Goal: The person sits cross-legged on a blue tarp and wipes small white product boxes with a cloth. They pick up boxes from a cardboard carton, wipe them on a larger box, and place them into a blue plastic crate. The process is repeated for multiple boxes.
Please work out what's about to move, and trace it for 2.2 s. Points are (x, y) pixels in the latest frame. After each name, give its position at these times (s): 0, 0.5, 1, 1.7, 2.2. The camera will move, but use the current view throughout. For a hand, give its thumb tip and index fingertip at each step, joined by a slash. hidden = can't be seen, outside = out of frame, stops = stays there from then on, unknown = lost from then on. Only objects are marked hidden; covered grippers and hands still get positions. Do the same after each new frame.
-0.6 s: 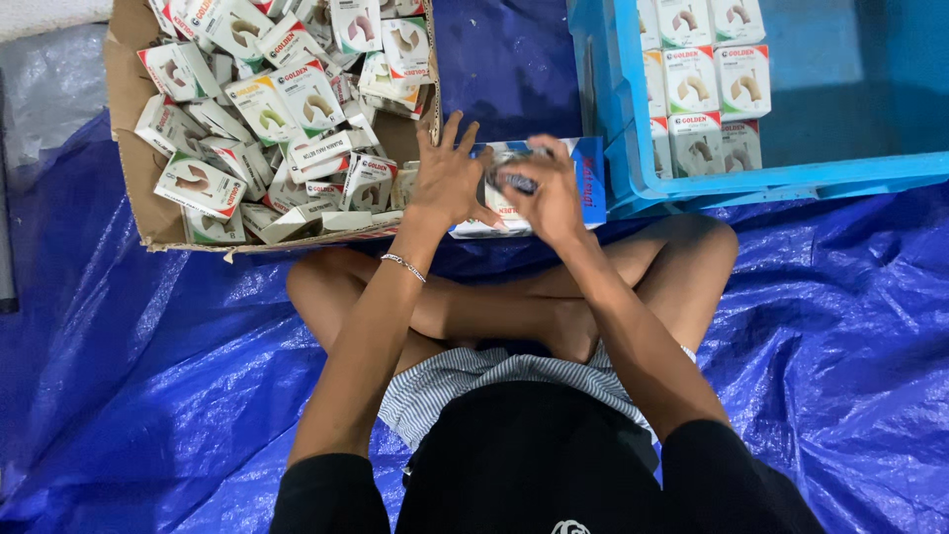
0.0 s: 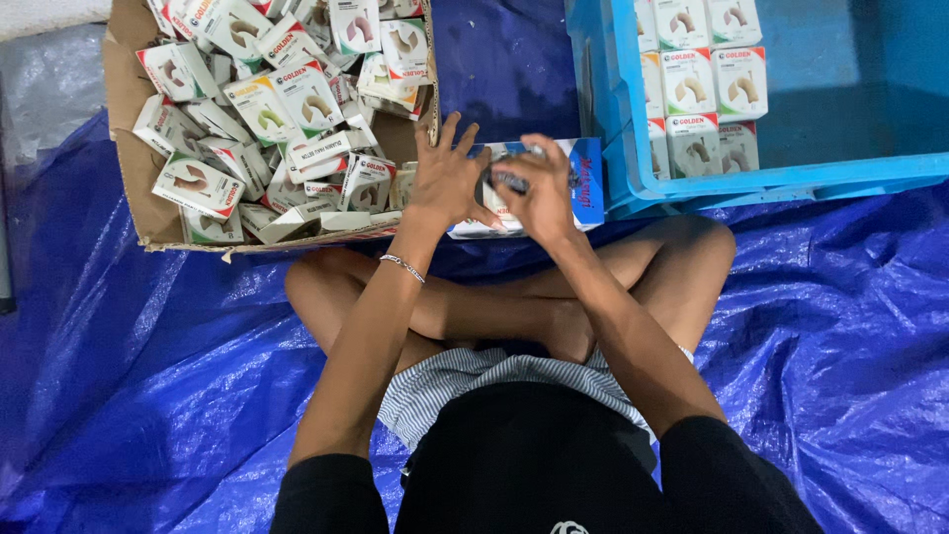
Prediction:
small white product box: (504, 199) (506, 195) (501, 181) (510, 179) (505, 189)
dark patterned cloth: (510, 179) (524, 168) (534, 198) (554, 193) (545, 161)
left hand: (497, 226)/(488, 154) (499, 226)/(491, 155) (505, 208)/(473, 158) (508, 207)/(478, 162) (517, 222)/(484, 137)
right hand: (502, 182)/(498, 173) (514, 166)/(513, 156) (526, 194)/(524, 183) (534, 196)/(539, 172) (536, 164)/(541, 140)

